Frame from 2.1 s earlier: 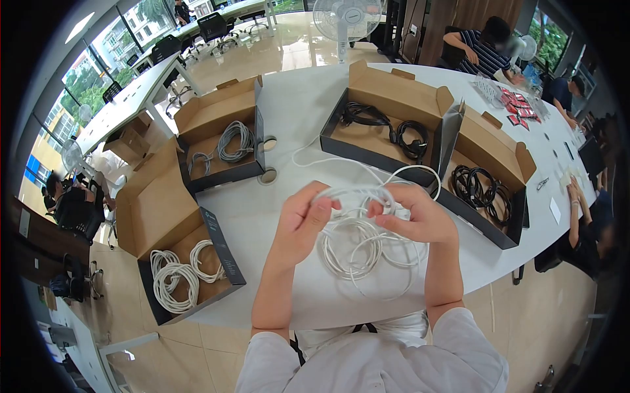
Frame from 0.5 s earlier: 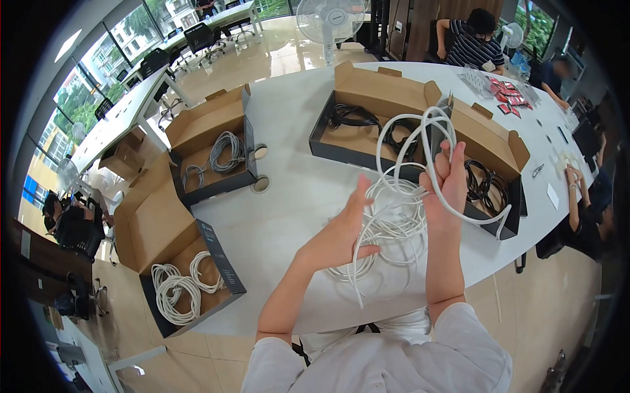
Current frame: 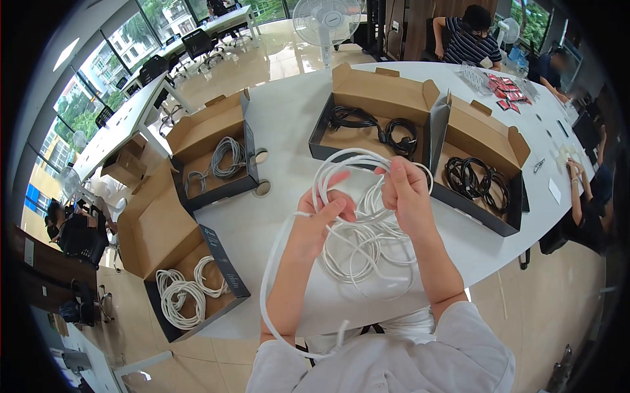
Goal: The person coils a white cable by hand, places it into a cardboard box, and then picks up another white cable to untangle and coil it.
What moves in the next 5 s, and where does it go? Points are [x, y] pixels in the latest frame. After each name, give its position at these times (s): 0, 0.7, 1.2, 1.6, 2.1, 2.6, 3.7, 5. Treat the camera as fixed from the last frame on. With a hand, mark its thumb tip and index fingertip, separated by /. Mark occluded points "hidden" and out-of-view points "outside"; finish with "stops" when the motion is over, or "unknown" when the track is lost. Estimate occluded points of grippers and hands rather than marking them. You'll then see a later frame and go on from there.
white cable: [352, 177] [362, 189] [378, 194] [372, 185] [365, 206] [357, 189] [345, 180] [297, 179]
left hand: [341, 199]/[344, 177] [345, 199]/[345, 199] [331, 192]/[347, 212] [322, 190]/[328, 210] [345, 208]/[349, 226] [309, 187]/[337, 193] [296, 183]/[322, 212] [264, 184]/[283, 195]
right hand: [397, 160]/[377, 174] [379, 186]/[373, 166] [420, 158]/[389, 167] [444, 162]/[416, 158] [377, 202]/[376, 170] [373, 176]/[365, 185] [378, 163]/[369, 183] [349, 228]/[342, 221]

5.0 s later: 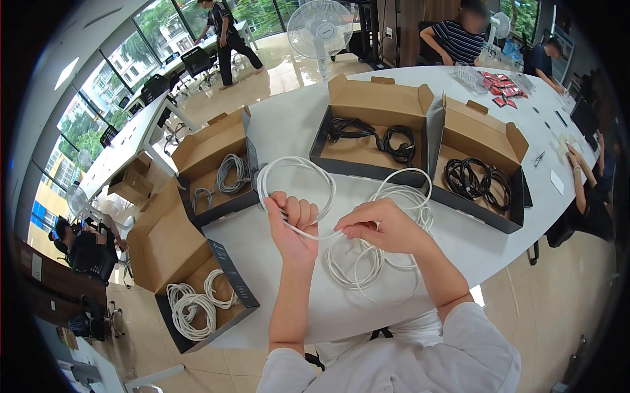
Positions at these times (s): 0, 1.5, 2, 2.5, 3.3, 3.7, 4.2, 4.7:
white cable: [296, 192] [329, 194] [343, 197] [328, 189] [286, 192] [310, 188] [315, 199] [310, 189]
left hand: [265, 198]/[284, 207] [283, 194]/[297, 220] [295, 194]/[313, 222] [307, 204]/[316, 223] [254, 228]/[281, 236] [267, 205]/[290, 225] [301, 250]/[316, 250] [278, 219]/[297, 232]
right hand: [348, 234]/[340, 228] [352, 220]/[348, 225] [370, 191]/[350, 187] [356, 212]/[347, 197] [343, 239]/[344, 233] [351, 216]/[347, 203] [348, 217]/[337, 208] [359, 203]/[342, 194]

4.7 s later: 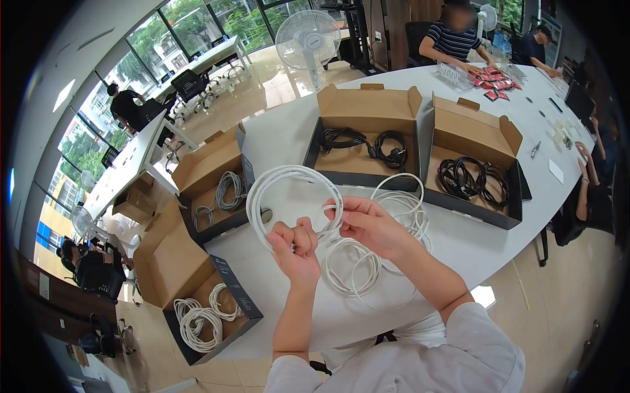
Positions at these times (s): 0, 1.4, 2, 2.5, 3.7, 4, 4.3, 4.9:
white cable: [294, 204] [337, 218] [302, 247] [198, 308] [219, 295] stops
white cable: [351, 268] [351, 268] [351, 268] [351, 268] [351, 268] [351, 268] [351, 268] [332, 278]
left hand: [266, 234]/[287, 246] [311, 215]/[323, 227] [274, 294]/[281, 285] [269, 331]/[266, 329] [271, 329]/[268, 328] [287, 319]/[282, 316] [336, 293]/[313, 281] [315, 282]/[307, 271]
right hand: [343, 215]/[327, 206] [372, 284]/[350, 264] [345, 287]/[338, 273] [225, 327]/[222, 318] [273, 286]/[265, 278] [357, 261]/[348, 253] [422, 254]/[417, 246] [418, 287]/[415, 276]

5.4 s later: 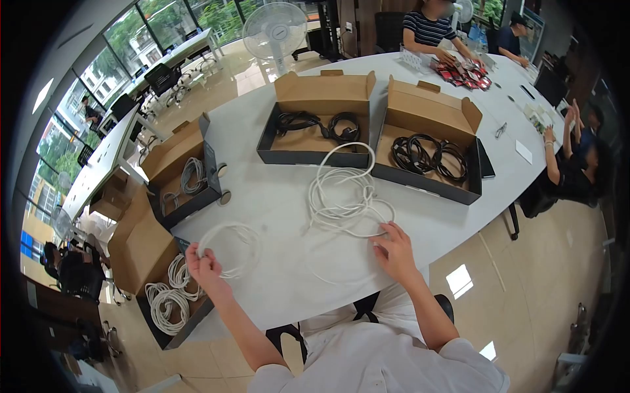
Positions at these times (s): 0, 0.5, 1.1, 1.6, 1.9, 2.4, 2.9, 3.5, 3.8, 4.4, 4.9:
white cable: [229, 252] [254, 232] [268, 168] [287, 152] [322, 138] [315, 140] [305, 131] [246, 131] [259, 128] stops
left hand: [209, 258]/[199, 244] [227, 247]/[221, 225] [230, 200]/[205, 177] [248, 187]/[224, 158] [299, 174]/[282, 136] [277, 158]/[273, 128] [274, 140]/[270, 121] [222, 142]/[214, 126] [219, 145]/[221, 127] [220, 153]/[224, 128] [218, 152]/[220, 130]
right hand: [378, 249]/[374, 240] [349, 234]/[343, 218] [320, 183]/[317, 176] [298, 169]/[307, 156] [341, 132]/[349, 130] [371, 120]/[378, 115] [412, 123]/[422, 116] [408, 128]/[410, 118] [343, 149]/[321, 129] [363, 125]/[363, 116] [340, 142]/[343, 126]

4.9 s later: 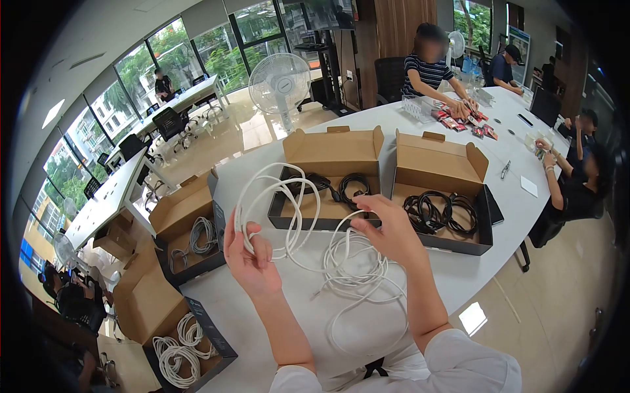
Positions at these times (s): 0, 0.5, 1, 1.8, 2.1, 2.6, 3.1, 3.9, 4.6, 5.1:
white cable: [280, 208] [307, 205] [374, 241] [399, 243] [396, 251] [345, 235] [310, 268] [337, 235] [352, 219] [339, 197]
left hand: [235, 235]/[235, 209] [271, 235]/[269, 208] [372, 279]/[392, 257] [388, 289]/[404, 270] [288, 244]/[287, 231] [179, 278]/[169, 271] [199, 260]/[197, 245] [312, 244]/[305, 216] [336, 241]/[334, 239] [305, 222]/[302, 220]
right hand: [358, 221]/[360, 204] [357, 226]/[351, 223] [352, 220]/[348, 209] [394, 199]/[375, 178] [387, 197]/[353, 189] [397, 211]/[377, 227] [389, 232]/[388, 227] [360, 238]/[353, 239] [380, 204]/[381, 192] [383, 201]/[378, 188]

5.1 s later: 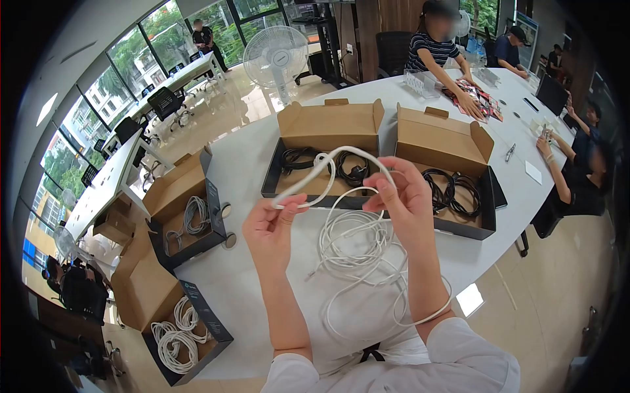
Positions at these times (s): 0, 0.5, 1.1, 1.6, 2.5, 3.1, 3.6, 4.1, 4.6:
white cable: [333, 175] [348, 201] [357, 236] [358, 241] [370, 219] [356, 221] [341, 230] [360, 236] [336, 214]
left hand: [294, 202]/[292, 200] [366, 232]/[365, 223] [353, 236]/[349, 200] [341, 233]/[341, 229] [337, 219]/[337, 205] [339, 223]/[335, 209] [335, 228]/[342, 226] [334, 247]/[347, 253] [261, 226]/[280, 239]
right hand: [382, 180]/[376, 165] [370, 185]/[355, 177] [356, 233]/[352, 214] [353, 242]/[355, 222] [395, 195]/[374, 189] [381, 205]/[362, 188] [378, 225]/[352, 207] [381, 225]/[363, 215] [367, 228]/[360, 190]

